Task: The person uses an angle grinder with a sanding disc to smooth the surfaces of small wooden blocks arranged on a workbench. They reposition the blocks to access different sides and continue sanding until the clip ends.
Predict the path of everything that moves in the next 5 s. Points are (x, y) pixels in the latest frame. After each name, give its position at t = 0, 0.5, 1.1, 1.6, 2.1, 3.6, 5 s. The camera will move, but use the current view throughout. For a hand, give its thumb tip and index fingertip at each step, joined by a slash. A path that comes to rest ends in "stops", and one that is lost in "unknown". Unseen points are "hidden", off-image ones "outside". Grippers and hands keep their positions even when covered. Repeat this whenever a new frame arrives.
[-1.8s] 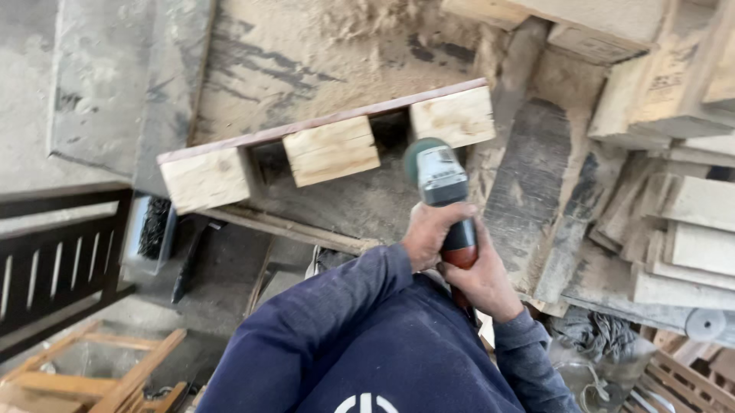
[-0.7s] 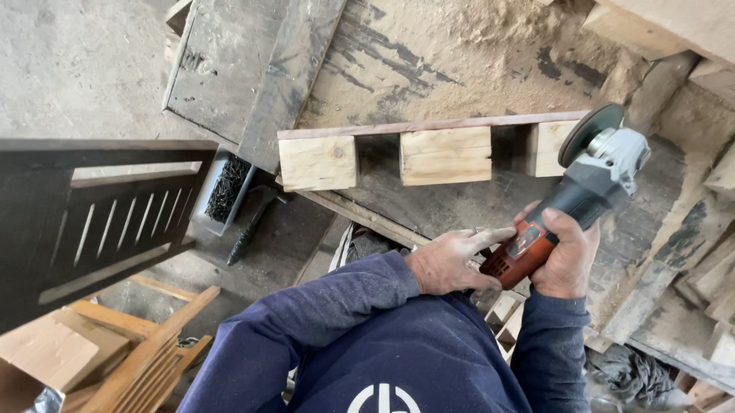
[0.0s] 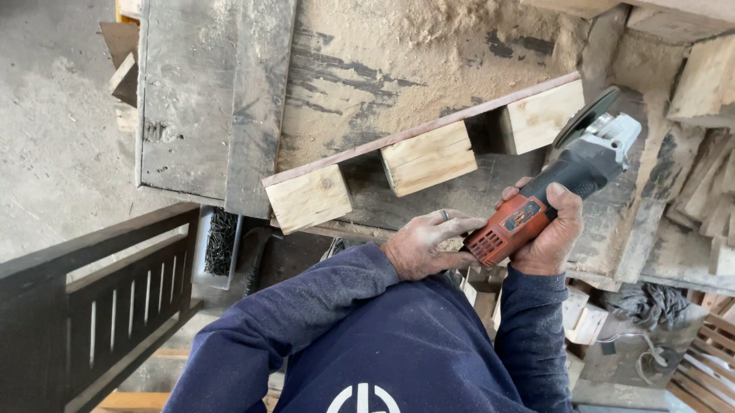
red and grey angle grinder: (554, 186) (560, 201) (554, 214) (556, 214) (551, 214) (551, 188) (602, 231)
wooden plank with three attached blocks: (427, 155) (427, 155) (430, 146) (416, 102) (424, 90) (422, 135) (417, 150)
left hand: (471, 268)/(485, 221) (478, 268)/(485, 227) (444, 198)/(452, 115) (435, 99)/(418, 49) (440, 121)/(419, 23) (429, 179)/(441, 97) (420, 183)/(423, 113)
right hand: (560, 191)/(531, 182) (564, 205)/(539, 193) (550, 218)/(530, 209) (546, 215)/(533, 206) (547, 215)/(538, 205) (544, 196)/(528, 185) (588, 242)/(583, 222)

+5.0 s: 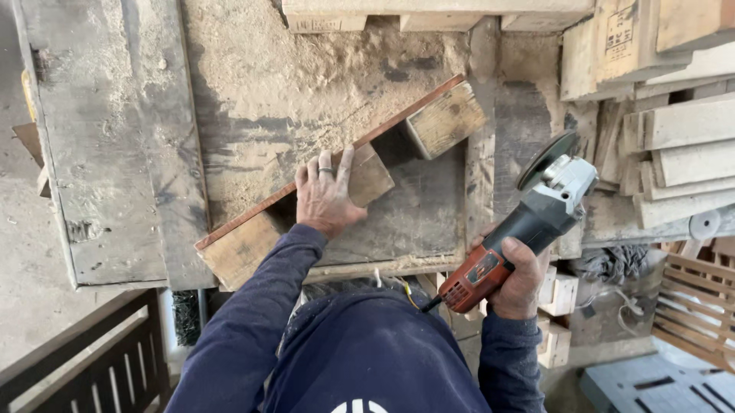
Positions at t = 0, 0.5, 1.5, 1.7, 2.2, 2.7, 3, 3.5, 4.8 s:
red and grey angle grinder: (521, 232) (476, 218) (409, 239) (400, 244) (462, 256) (515, 279) (552, 288) (546, 266) (356, 193)
wooden plank with three attached blocks: (347, 181) (344, 169) (348, 175) (346, 171) (341, 195) (332, 184) (340, 181) (347, 196) (316, 202)
left hand: (359, 211)/(344, 145) (345, 222)/(296, 168) (300, 228)/(281, 174) (299, 224)/(282, 177) (293, 266)/(259, 205) (436, 172)/(407, 93) (437, 162)/(422, 87) (449, 179)/(434, 114) (396, 282)/(376, 258)
right hand: (509, 246)/(506, 224) (470, 236)/(468, 203) (408, 262)/(403, 233) (399, 266)/(395, 236) (452, 276)/(449, 246) (504, 296)/(494, 278) (540, 299)/(530, 282) (537, 278)/(530, 255) (355, 225)/(358, 195)

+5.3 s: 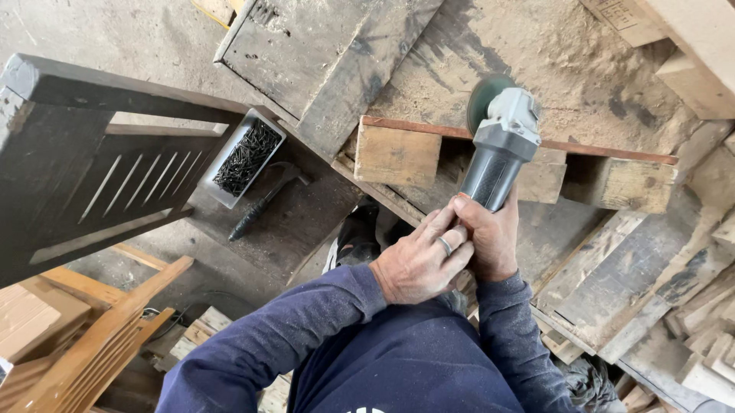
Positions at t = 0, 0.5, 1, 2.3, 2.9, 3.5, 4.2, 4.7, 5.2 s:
red and grey angle grinder: (489, 178) (448, 223) (432, 211) (409, 223) (412, 223) (420, 209) (436, 212) (434, 200) (435, 225)
left hand: (459, 271)/(473, 242) (472, 231)/(474, 224) (447, 215)/(454, 208) (423, 225)/(430, 215) (424, 222)/(430, 211) (432, 211)/(437, 203) (451, 209)/(455, 200) (453, 205)/(457, 197) (451, 222)/(454, 211)
right hand: (463, 202)/(481, 174) (438, 272)/(461, 211) (426, 269)/(455, 196) (419, 281)/(425, 207) (426, 280)/(427, 203) (433, 271)/(431, 198) (448, 264)/(450, 194) (451, 258)/(450, 192) (454, 278)/(448, 205)

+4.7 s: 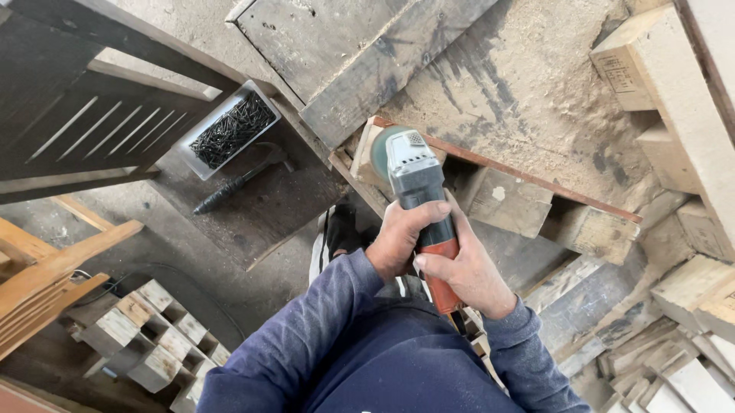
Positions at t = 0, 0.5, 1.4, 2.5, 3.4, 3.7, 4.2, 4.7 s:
red and grey angle grinder: (423, 206) (418, 230) (422, 227) (431, 272) (402, 262) (434, 269) (458, 271) (401, 239)
left hand: (441, 215)/(445, 210) (435, 231)/(438, 222) (437, 232)/(442, 217) (448, 284)/(451, 267) (415, 267)/(419, 250) (451, 279)/(451, 261) (477, 285)/(478, 272) (414, 247)/(422, 237)
right hand: (425, 266)/(438, 203) (423, 286)/(434, 215) (437, 282)/(442, 203) (433, 331)/(451, 254) (405, 319)/(416, 240) (433, 323)/(450, 252) (450, 325)/(475, 259) (399, 300)/(425, 228)

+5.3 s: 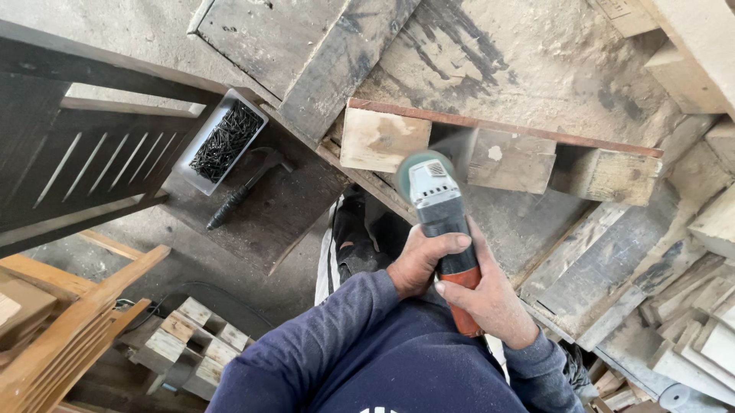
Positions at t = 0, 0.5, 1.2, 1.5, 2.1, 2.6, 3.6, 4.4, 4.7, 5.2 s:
red and grey angle grinder: (446, 229) (390, 219) (450, 222) (445, 218) (433, 217) (465, 226) (436, 239) (434, 220) (433, 202) (421, 209)
left hand: (462, 238)/(466, 225) (405, 223)/(412, 211) (467, 231)/(470, 221) (458, 221)/(463, 212) (447, 222)/(454, 211) (482, 237)/(484, 228) (457, 246)/(461, 234) (455, 219)/(459, 208) (451, 208)/(456, 200) (443, 206)/(448, 196)
right hand: (440, 285)/(468, 214) (402, 281)/(409, 201) (446, 278)/(468, 210) (437, 272)/(463, 199) (430, 273)/(452, 198) (456, 284)/(488, 217) (431, 294)/(455, 226) (429, 270)/(454, 198) (429, 259)/(450, 190) (423, 261)/(438, 189)

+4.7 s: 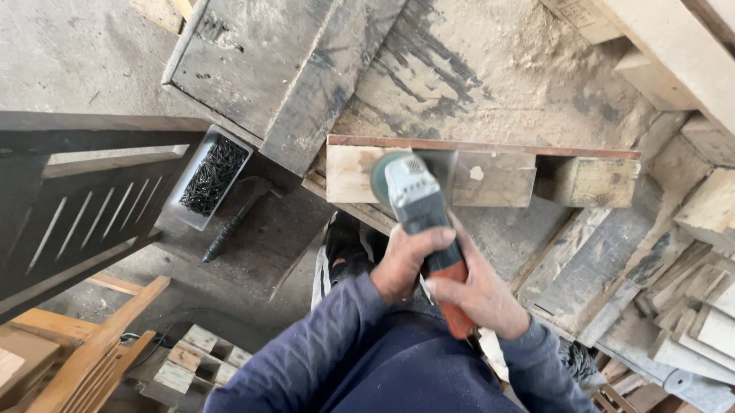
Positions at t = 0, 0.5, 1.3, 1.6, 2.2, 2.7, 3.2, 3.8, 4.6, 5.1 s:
red and grey angle grinder: (428, 228) (418, 237) (438, 235) (432, 239) (414, 230) (432, 250) (414, 237) (432, 241) (444, 245) (445, 238)
left hand: (447, 234)/(449, 223) (438, 234)/(442, 220) (457, 238)/(459, 228) (453, 242)/(456, 230) (432, 236)/(433, 222) (449, 257)/(452, 244) (433, 244)/(436, 230) (449, 249)/(452, 234) (463, 255)/(466, 243) (464, 248)/(465, 234)
right hand: (432, 285)/(443, 213) (426, 289)/(432, 215) (438, 286)/(455, 220) (437, 292)/(450, 222) (419, 285)/(430, 209) (435, 303)/(448, 229) (425, 292)/(431, 217) (436, 297)/(449, 221) (443, 300)/(463, 230) (443, 293)/(461, 223)

